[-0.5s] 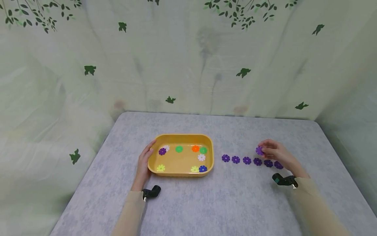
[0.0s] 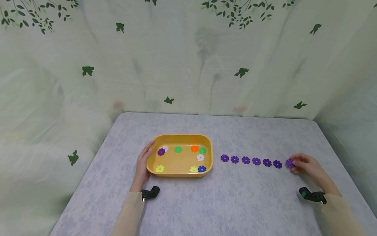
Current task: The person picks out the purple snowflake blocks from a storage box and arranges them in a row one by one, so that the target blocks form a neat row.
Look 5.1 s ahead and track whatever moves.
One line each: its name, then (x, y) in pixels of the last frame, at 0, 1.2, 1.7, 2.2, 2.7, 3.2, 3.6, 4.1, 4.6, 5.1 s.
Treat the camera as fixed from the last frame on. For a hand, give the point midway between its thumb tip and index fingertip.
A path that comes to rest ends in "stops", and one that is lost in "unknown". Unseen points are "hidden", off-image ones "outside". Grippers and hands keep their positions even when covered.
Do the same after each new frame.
purple snowflake block: (161, 151) (161, 151) (161, 151) (161, 151) (161, 151) (162, 148) (163, 148) (164, 147) (181, 141) (207, 135)
right hand: (284, 160) (212, 135) (174, 142) (159, 149) (154, 148) (157, 148) (157, 147) (159, 145) (177, 137) (202, 133)

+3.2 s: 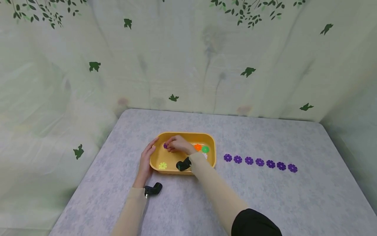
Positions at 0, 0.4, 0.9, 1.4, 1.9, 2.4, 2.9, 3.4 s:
purple snowflake block: (166, 146) (167, 146) (168, 145) (185, 140) (212, 134) (246, 139) (282, 151) (304, 164)
right hand: (161, 146) (161, 145) (163, 143) (181, 135) (207, 132) (240, 138) (275, 150) (297, 160)

